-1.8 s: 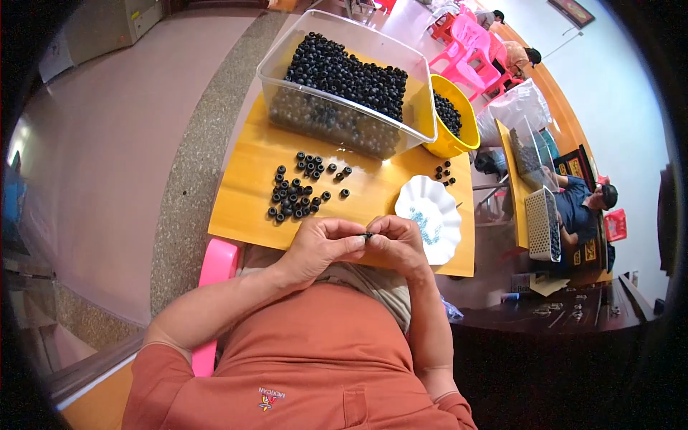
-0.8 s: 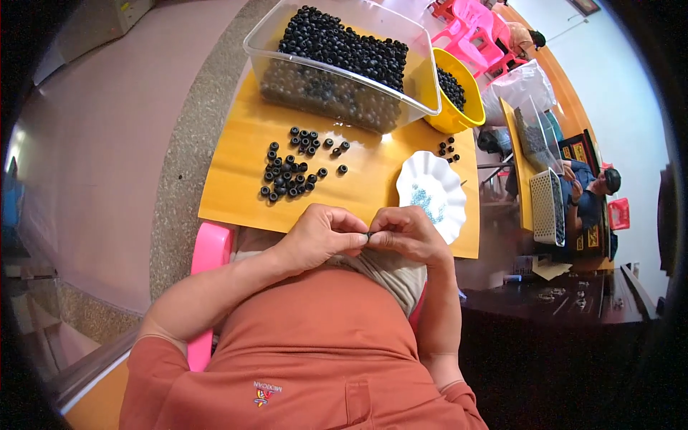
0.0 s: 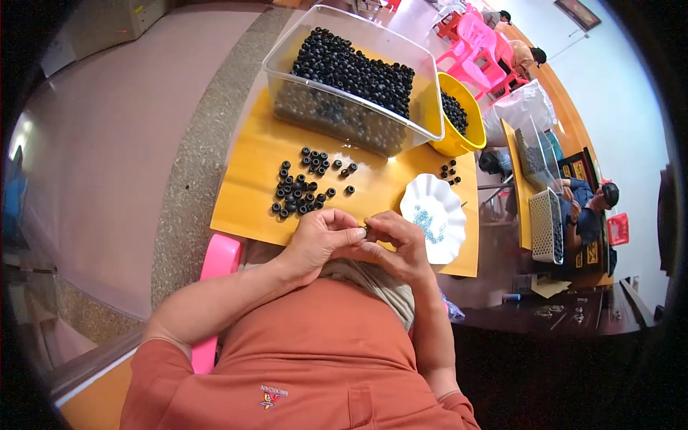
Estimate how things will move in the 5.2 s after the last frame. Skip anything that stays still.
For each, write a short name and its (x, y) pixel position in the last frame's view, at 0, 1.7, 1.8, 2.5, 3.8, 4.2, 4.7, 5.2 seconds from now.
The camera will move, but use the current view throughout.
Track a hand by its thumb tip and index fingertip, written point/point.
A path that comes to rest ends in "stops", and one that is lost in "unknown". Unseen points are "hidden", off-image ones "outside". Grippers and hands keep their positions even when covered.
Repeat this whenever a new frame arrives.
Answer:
small black plastic cap: (367, 228) (363, 225) (364, 225) (394, 215) hidden hidden hidden hidden
left hand: (360, 230)/(356, 226) (357, 228)/(354, 225) (357, 228)/(354, 225) (358, 227)/(356, 226) (371, 248)/(368, 248) stops
right hand: (366, 247)/(367, 224) (360, 235)/(368, 221) (360, 235)/(368, 221) (390, 222)/(401, 209) (389, 189)/(391, 181) (354, 197)/(356, 184) (354, 198)/(355, 190) (356, 175)/(353, 162)

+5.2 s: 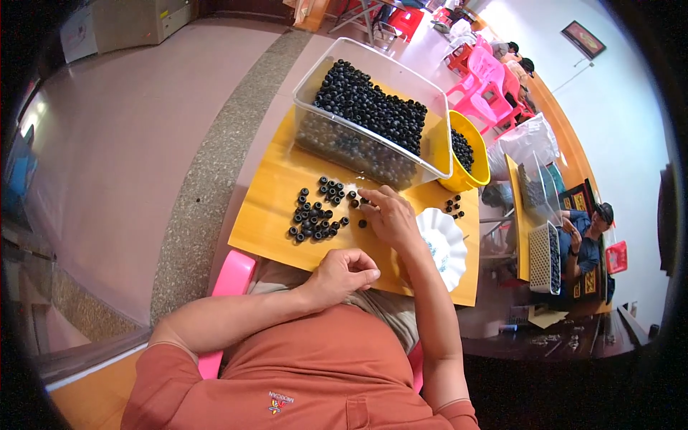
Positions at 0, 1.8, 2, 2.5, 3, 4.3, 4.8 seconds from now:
small black plastic cap: (364, 201) (374, 253) (372, 258) (374, 259) (372, 256) hidden hidden
left hand: (378, 273)/(375, 272) (367, 252)/(369, 249) (367, 259)/(368, 253) (367, 257)/(367, 253) (365, 253)/(367, 253) (368, 257)/(371, 255) (368, 258)/(369, 257)
right hand: (368, 206)/(366, 193) (372, 259)/(378, 246) (367, 266)/(374, 254) (370, 266)/(377, 257) (369, 264)/(377, 257) (376, 264)/(376, 259) (378, 265)/(376, 260)

